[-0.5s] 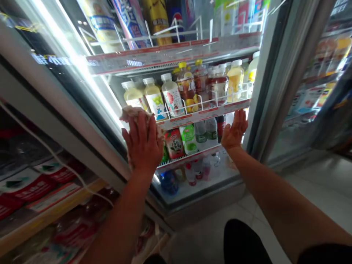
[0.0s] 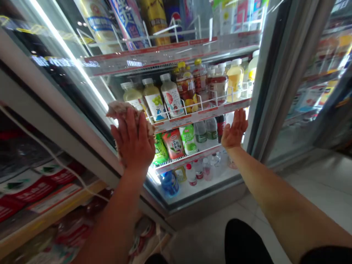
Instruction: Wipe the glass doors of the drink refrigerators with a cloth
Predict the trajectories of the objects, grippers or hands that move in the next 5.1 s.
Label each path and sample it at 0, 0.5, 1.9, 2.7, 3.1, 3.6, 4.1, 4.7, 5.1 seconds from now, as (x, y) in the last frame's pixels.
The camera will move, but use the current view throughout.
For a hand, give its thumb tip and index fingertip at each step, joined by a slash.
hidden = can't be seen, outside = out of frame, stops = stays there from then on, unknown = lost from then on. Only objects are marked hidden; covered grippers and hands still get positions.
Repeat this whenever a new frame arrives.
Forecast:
crumpled beige cloth: (127, 118) (132, 123) (149, 119) (189, 83) (190, 112) (181, 117) (181, 123) (204, 77) (220, 82)
left hand: (153, 134)/(143, 115) (157, 139)/(149, 121) (158, 123)/(161, 117) (157, 129)/(153, 107) (161, 123)/(162, 102) stops
right hand: (227, 126)/(237, 110) (227, 126)/(237, 110) (219, 129)/(227, 110) (191, 88)/(197, 84) (195, 120)/(190, 108) (191, 121)/(180, 117) (191, 128)/(174, 123) (209, 86)/(199, 68) (223, 92)/(223, 72)

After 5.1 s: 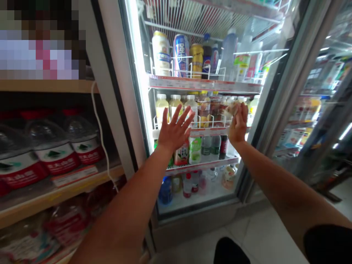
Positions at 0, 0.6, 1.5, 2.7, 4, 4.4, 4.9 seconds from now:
crumpled beige cloth: (234, 111) (250, 114) (242, 96) (191, 120) (177, 115) (172, 110) (169, 110)
left hand: (189, 128)/(197, 113) (190, 128)/(196, 113) (190, 128)/(196, 114) (193, 136)/(194, 125) (179, 129)/(193, 119) (178, 126)/(189, 112) (177, 129)/(187, 115)
right hand: (235, 118)/(237, 105) (247, 123)/(251, 112) (239, 107)/(246, 92) (224, 110)/(231, 96) (225, 114)/(229, 99) stops

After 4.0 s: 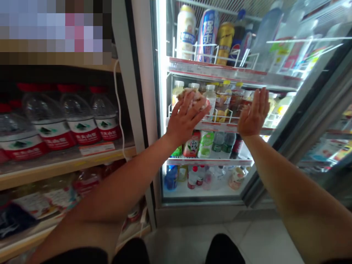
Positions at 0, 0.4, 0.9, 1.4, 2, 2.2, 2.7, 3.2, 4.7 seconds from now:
crumpled beige cloth: (194, 103) (188, 97) (185, 97) (189, 104) (191, 124) (189, 115) (185, 96) (191, 98) (202, 85)
left hand: (193, 119)/(210, 110) (193, 116)/(207, 101) (191, 118)/(204, 104) (193, 124)/(206, 110) (193, 139)/(207, 128) (190, 129)/(207, 123) (188, 117)/(204, 104) (194, 117)/(210, 104) (209, 112)/(222, 91)

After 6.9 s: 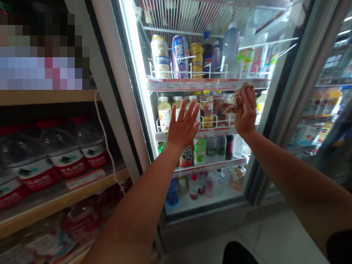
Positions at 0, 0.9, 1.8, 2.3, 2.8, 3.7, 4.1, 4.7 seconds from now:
crumpled beige cloth: (241, 99) (265, 106) (241, 104) (220, 96) (218, 117) (190, 116) (187, 119) (202, 104)
left hand: (198, 124)/(201, 105) (198, 124)/(201, 105) (198, 124)/(201, 105) (199, 124)/(200, 106) (184, 128)/(181, 108) (180, 136)/(175, 116) (175, 134)/(174, 116) (174, 134)/(173, 116)
right hand: (242, 107)/(240, 92) (261, 115)/(266, 100) (235, 115)/(240, 98) (217, 108)/(215, 93) (217, 128)/(210, 116) (189, 127)/(180, 115) (189, 129)/(179, 119) (201, 119)/(194, 105)

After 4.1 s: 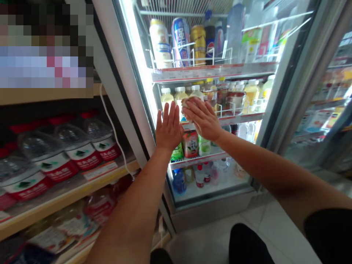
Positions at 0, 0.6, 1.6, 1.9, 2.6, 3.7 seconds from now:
crumpled beige cloth: (192, 108) (206, 92) (228, 98) (222, 89) (214, 104) (239, 54)
right hand: (194, 118)/(183, 108) (205, 107)/(198, 93) (223, 109)/(220, 94) (220, 103)/(213, 89) (210, 113)/(206, 99) (229, 71)/(237, 43)

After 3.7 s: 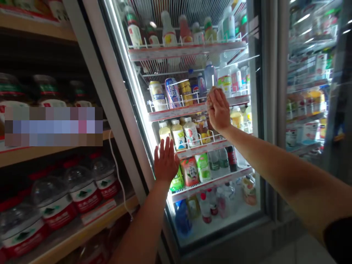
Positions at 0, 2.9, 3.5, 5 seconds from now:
crumpled beige cloth: (215, 98) (216, 69) outside outside
left hand: (175, 154)/(173, 141) (179, 173)/(175, 167) (153, 66)/(150, 40) (156, 37)/(143, 11)
right hand: (211, 109)/(211, 92) (212, 85)/(210, 68) (183, 19)/outside outside

